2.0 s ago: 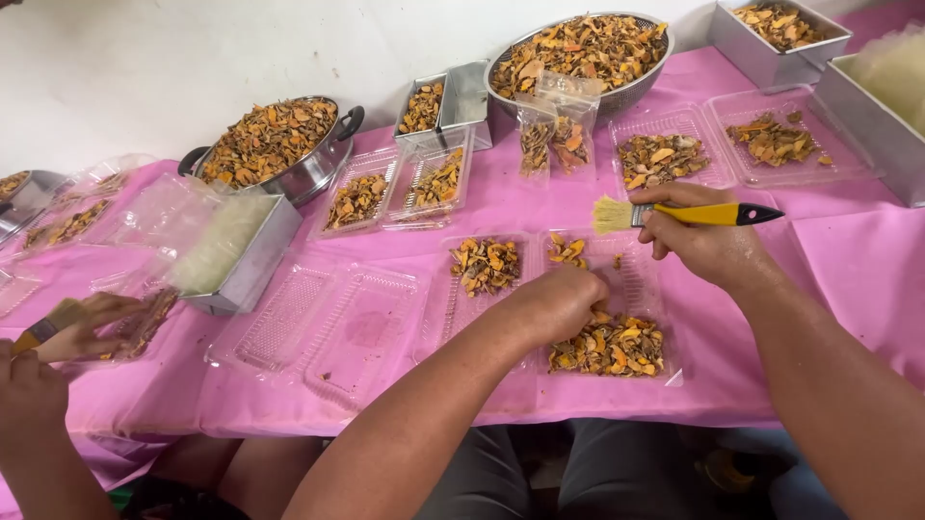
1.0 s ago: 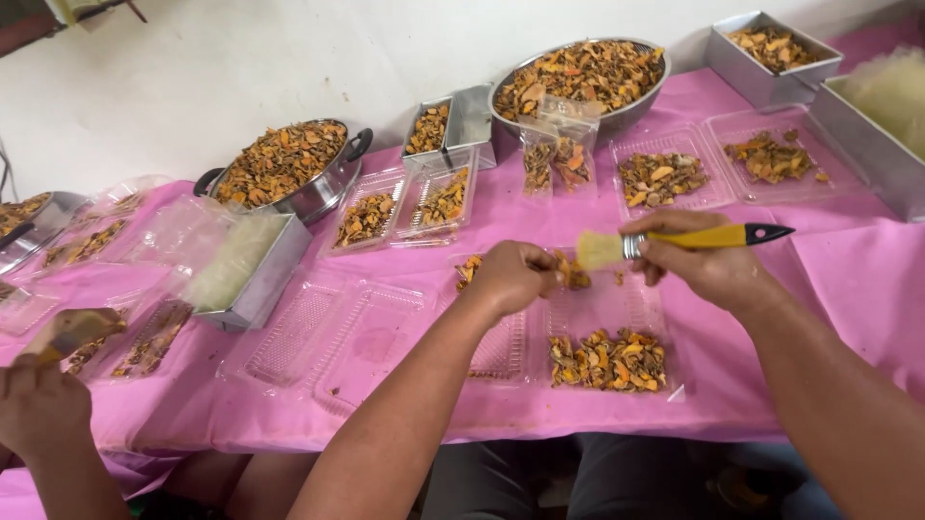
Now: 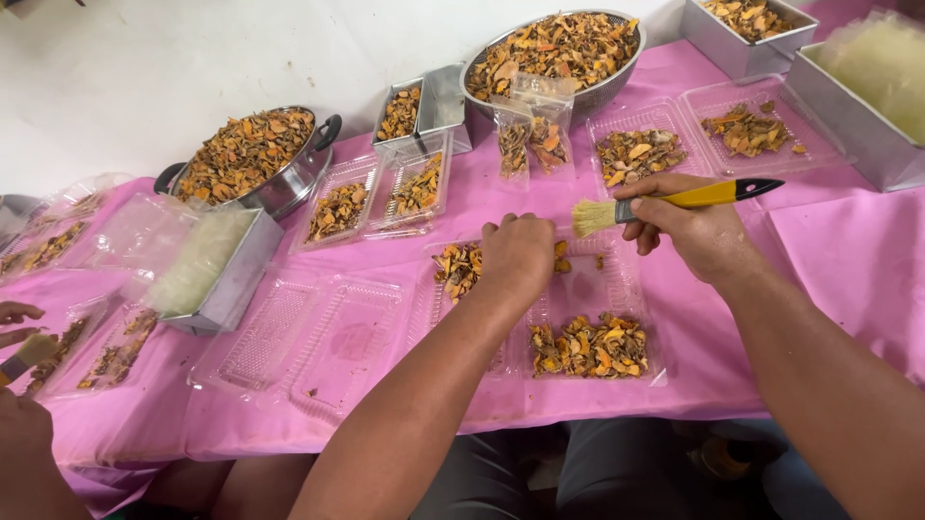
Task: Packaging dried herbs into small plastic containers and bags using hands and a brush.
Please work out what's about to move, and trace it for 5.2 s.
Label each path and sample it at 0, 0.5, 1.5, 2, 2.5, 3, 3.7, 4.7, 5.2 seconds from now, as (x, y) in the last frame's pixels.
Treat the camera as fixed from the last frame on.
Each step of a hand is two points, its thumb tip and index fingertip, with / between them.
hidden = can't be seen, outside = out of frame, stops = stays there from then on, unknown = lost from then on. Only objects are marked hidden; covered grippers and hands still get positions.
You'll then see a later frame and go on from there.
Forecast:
yellow-handled brush: (673, 204) (673, 201) (666, 244) (660, 233) (651, 236) (689, 197) (692, 198) (684, 205) (657, 232)
orange dried herb slice: hidden hidden (553, 269) (542, 258) (548, 238) (545, 225) hidden hidden hidden
small dried herb slice: hidden hidden hidden hidden hidden hidden hidden (572, 293) (549, 271)
left hand: (544, 255)/(551, 251) (612, 347)/(601, 351) (558, 294)/(563, 273) (540, 264)/(539, 254) (546, 244)/(547, 233) (539, 232)/(544, 241) (560, 273)/(557, 273) (575, 292)/(579, 290) (546, 274)/(546, 264)
right hand: (636, 207)/(620, 191) (637, 205)/(615, 196) (630, 264)/(608, 255) (622, 246)/(603, 227) (614, 254)/(596, 249) (653, 201)/(629, 189) (655, 199)/(630, 188) (643, 210)/(622, 199) (618, 245)/(598, 232)

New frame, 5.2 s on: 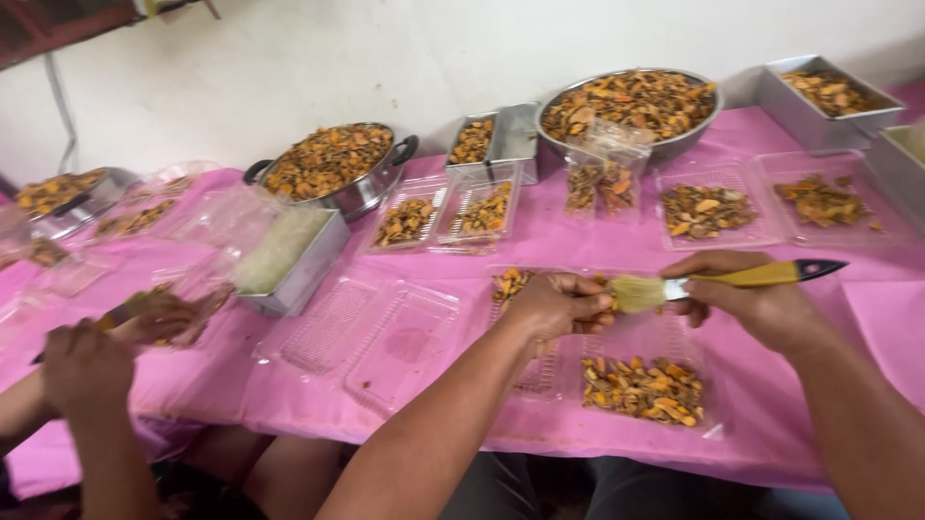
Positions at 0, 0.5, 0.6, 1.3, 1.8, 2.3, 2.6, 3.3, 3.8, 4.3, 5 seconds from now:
yellow-handled brush: (726, 282) (733, 256) (745, 252) (764, 256) (761, 258) (759, 259) (746, 277) (724, 295) (747, 261) stops
small dried herb slice: hidden hidden hidden hidden hidden hidden (615, 331) (600, 286) hidden hidden hidden
left hand: (609, 305)/(609, 297) (615, 310)/(614, 299) (608, 303)/(606, 295) (618, 335)/(629, 335) (575, 376)/(584, 398) (575, 363)/(589, 381) (603, 329)/(616, 335) (597, 287)/(598, 280) (584, 289)/(604, 301) (626, 334)/(626, 344) (624, 374)/(646, 390)
right hand: (684, 289)/(664, 274) (712, 258)/(688, 242) (723, 250)/(706, 239) (721, 256)/(700, 246) (720, 257)/(698, 245) (718, 257)/(696, 247) (704, 282)/(687, 268) (685, 302)/(660, 284) (710, 253)/(696, 238) stops

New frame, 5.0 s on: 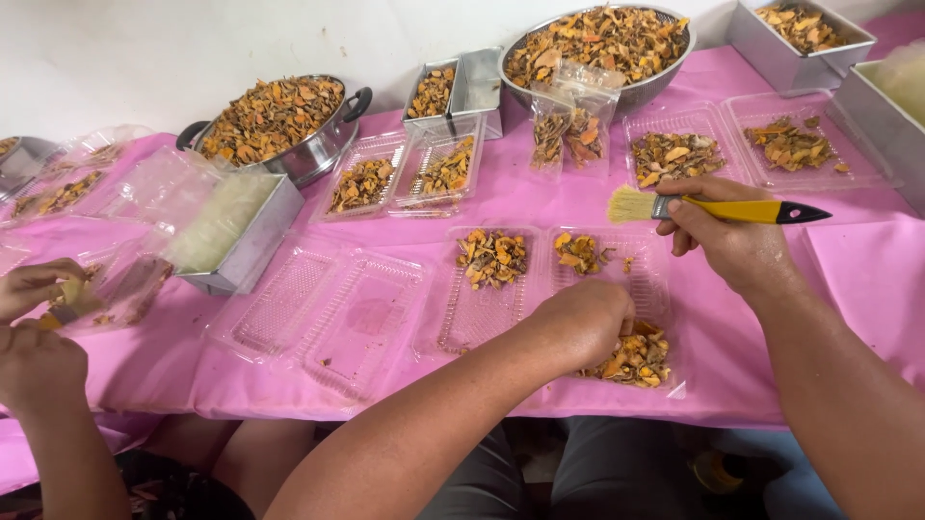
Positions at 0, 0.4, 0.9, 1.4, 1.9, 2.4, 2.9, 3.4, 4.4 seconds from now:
yellow-handled brush: (717, 209) (723, 222) (717, 238) (702, 255) (745, 200) (744, 199) (739, 201) (737, 204) (715, 227)
orange dried herb slice: hidden (613, 309) (588, 292) (593, 239) hidden hidden hidden hidden hidden
left hand: (594, 334)/(616, 349) (602, 318)/(608, 324) (585, 305)/(584, 292) (589, 249)/(587, 239) (565, 249)/(565, 249) (618, 300)/(617, 301) (618, 338)/(643, 339) (616, 318)/(620, 329) (576, 272)/(581, 276)
right hand: (675, 204)/(658, 190) (671, 224)/(654, 209) (671, 249)/(649, 233) (664, 272)/(637, 264) (705, 200)/(683, 188) (702, 199)/(677, 185) (698, 201)/(672, 188) (698, 202)/(672, 189) (669, 229)/(650, 217)

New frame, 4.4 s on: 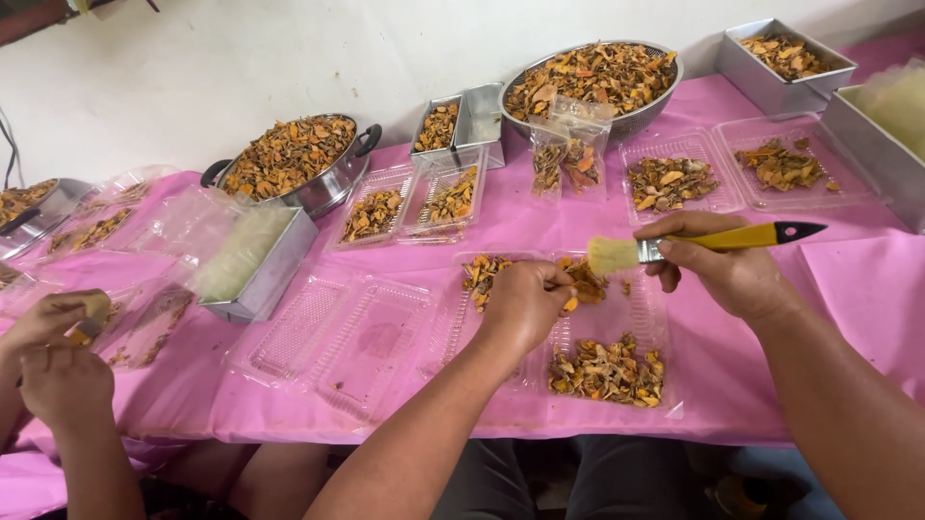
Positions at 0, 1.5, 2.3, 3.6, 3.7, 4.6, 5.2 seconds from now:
yellow-handled brush: (702, 244) (708, 226) (717, 226) (710, 232) (710, 233) (704, 235) (663, 310)
orange dried herb slice: (569, 300) (573, 257) hidden hidden hidden hidden hidden
left hand: (573, 291)/(578, 295) (569, 256)/(566, 242) (570, 253)/(578, 252) (565, 385)/(588, 382) (554, 370)/(615, 342) (579, 375)/(581, 365) (541, 329)/(560, 312)
right hand: (659, 247)/(641, 236) (670, 225)/(650, 217) (679, 222)/(665, 217) (673, 230)/(655, 222) (673, 230)/(655, 222) (665, 233)/(646, 223) (623, 327)/(597, 308)

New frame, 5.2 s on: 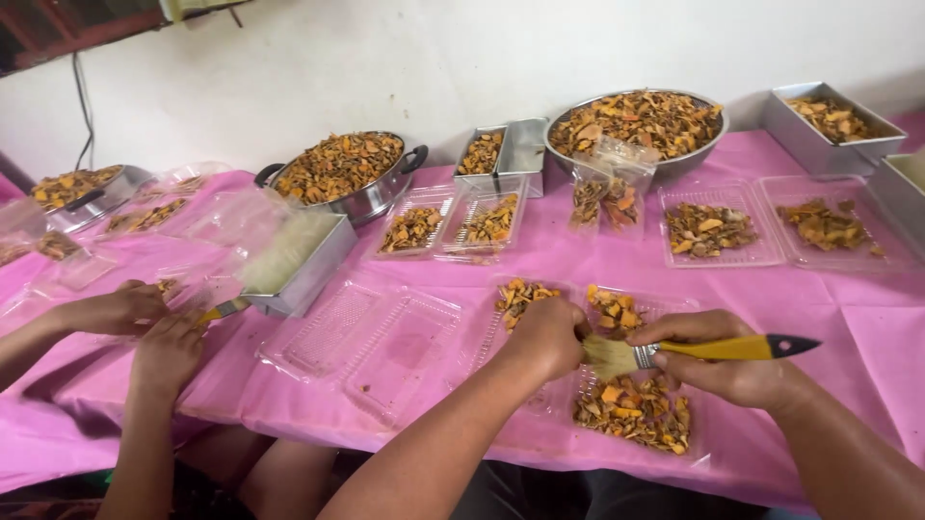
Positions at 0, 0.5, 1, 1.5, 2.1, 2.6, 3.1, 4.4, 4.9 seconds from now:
yellow-handled brush: (699, 351) (744, 287) (769, 286) (775, 275) (658, 322) (635, 285) (627, 255) (643, 241) (677, 233)
pale dried herb slice: hidden (601, 321) (609, 303) hidden hidden hidden hidden hidden hidden
left hand: (573, 356)/(593, 342) (593, 336)/(585, 328) (614, 319)/(611, 314) (574, 306)/(594, 320) (562, 460)/(553, 466) (567, 437)/(575, 423) (587, 371)/(597, 354) (584, 371)/(598, 376) (584, 318)/(602, 301)
right hand: (657, 363)/(632, 342) (706, 277)/(689, 259) (763, 285)/(730, 279) (747, 272)/(720, 256) (701, 338)/(617, 298) (679, 301)/(601, 269) (606, 259)/(593, 242) (609, 244)/(597, 228) (650, 250)/(632, 233)

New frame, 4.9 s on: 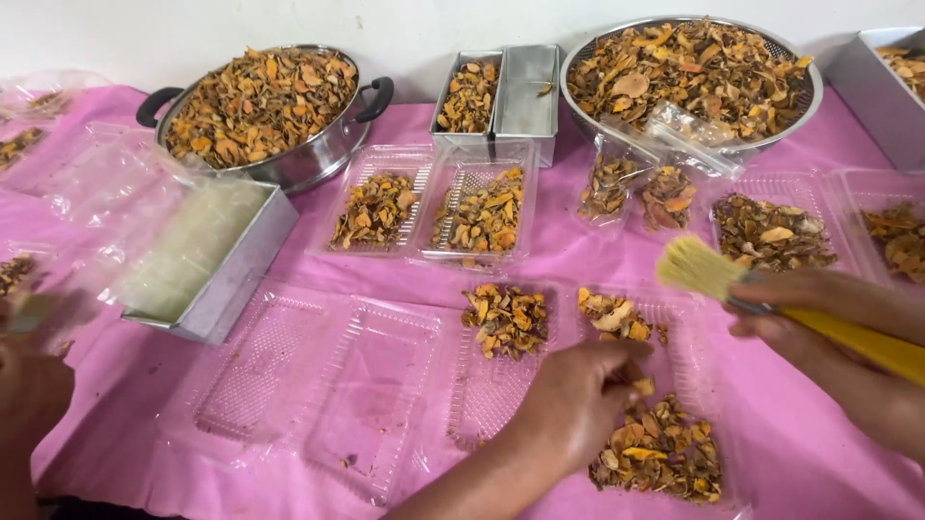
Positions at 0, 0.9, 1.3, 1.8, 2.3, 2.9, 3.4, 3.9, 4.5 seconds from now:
yellow-handled brush: (817, 315) (812, 455) (848, 413) (814, 515) (712, 517) outside outside (495, 504) outside
clear clamshell container with herb piles: (572, 384) (572, 384) (572, 384) (572, 384) (572, 384) (572, 384) (611, 407) (609, 401) (638, 426)
small pale yellow herb slice: (643, 387) (665, 364) (658, 359) (662, 304) hidden hidden hidden hidden hidden
left hand: (637, 396)/(658, 367) (660, 381)/(658, 318) (653, 377)/(647, 328) (653, 310)/(662, 290) (642, 337)/(644, 337) outside outside outside outside
right hand: (761, 329)/(734, 296) (773, 461)/(731, 438) (788, 399)/(755, 380) (750, 511)/(722, 476) (677, 519)/(668, 496) outside/(728, 509) (482, 516)/(469, 474) (525, 504)/(470, 453) outside

